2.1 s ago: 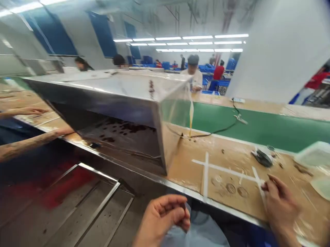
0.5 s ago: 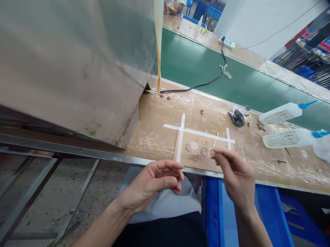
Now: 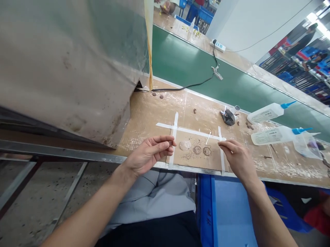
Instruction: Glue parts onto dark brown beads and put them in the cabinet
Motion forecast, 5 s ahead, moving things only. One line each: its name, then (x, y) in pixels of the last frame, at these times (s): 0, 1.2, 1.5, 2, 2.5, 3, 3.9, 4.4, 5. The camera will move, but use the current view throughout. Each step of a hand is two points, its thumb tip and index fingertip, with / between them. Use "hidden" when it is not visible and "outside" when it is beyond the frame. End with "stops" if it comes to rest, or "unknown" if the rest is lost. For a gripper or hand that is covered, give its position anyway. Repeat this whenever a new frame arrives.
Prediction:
small brown figurine part: (219, 143) (190, 145) (188, 146) (187, 146) (187, 146) (186, 144) (189, 137) (192, 138) (177, 142)
dark brown oval bead: (173, 144) (169, 146) (169, 147) (167, 148) (167, 149) (168, 148) stops
right hand: (222, 145)/(217, 146) (195, 145)/(193, 144) (192, 146)/(190, 144) (191, 146)/(190, 145) (191, 147)/(191, 145) (191, 145)/(189, 144) (193, 138)/(190, 137) (197, 140)/(196, 138) (183, 144)/(181, 142)

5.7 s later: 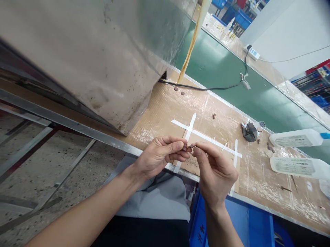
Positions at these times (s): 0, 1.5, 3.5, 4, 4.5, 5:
small brown figurine part: (192, 146) (191, 148) (278, 222) hidden hidden hidden
dark brown oval bead: (185, 146) (188, 147) (276, 220) hidden hidden hidden
right hand: (196, 150)/(196, 146) (195, 151)/(192, 147) (288, 225)/(277, 218) unknown

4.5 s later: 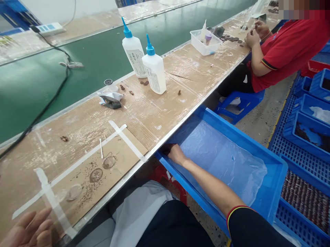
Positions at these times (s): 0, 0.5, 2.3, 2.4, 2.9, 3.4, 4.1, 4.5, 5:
small brown figurine part: hidden hidden hidden hidden (111, 170) (85, 189) outside outside outside

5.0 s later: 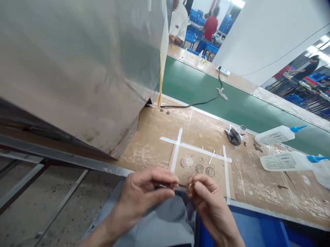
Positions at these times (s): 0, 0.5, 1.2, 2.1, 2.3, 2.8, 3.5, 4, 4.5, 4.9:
small brown figurine part: (190, 184) (191, 162) (188, 164) (191, 155) (192, 154) (198, 158) (175, 163) stops
dark brown oval bead: (174, 187) (168, 164) stops
left hand: (176, 195)/(174, 184) (170, 166)/(171, 160) (169, 167)/(171, 161) (169, 166)/(171, 160) (169, 166)/(172, 160) (168, 166)/(171, 161) (168, 166)/(171, 164) stops
right hand: (195, 185)/(193, 182) (196, 163)/(195, 161) (193, 166)/(191, 164) (196, 154)/(193, 153) (197, 155)/(193, 153) (203, 161)/(203, 158) (180, 165)/(179, 163) (178, 166)/(178, 163) stops

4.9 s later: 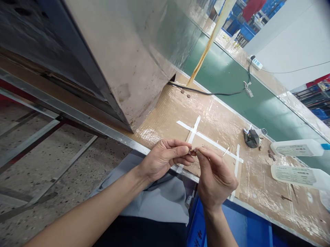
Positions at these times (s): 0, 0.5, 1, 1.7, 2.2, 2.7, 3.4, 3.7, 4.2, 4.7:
small brown figurine part: (195, 150) (194, 152) (207, 155) (250, 179) (250, 179) (258, 184) (242, 186) (252, 192) (260, 198) (263, 200)
dark brown oval bead: (190, 150) (191, 152) (203, 154) (248, 178) (248, 178) (256, 181) (239, 184) (249, 189) (257, 195) (260, 197)
left hand: (192, 150)/(191, 149) (193, 151)/(192, 150) (196, 150)/(198, 149) (192, 148)/(190, 145) (192, 146)/(192, 145) (198, 154)/(196, 151) (248, 196)/(234, 183) (252, 198)/(241, 183) (258, 201)/(245, 186) (255, 199)/(265, 196)
right hand: (198, 154)/(200, 151) (201, 156)/(197, 153) (212, 160)/(214, 157) (256, 184)/(250, 179) (256, 183)/(250, 178) (264, 188)/(256, 182) (245, 189)/(245, 188) (256, 196)/(257, 192) (261, 203)/(273, 203) (260, 201)/(268, 201)

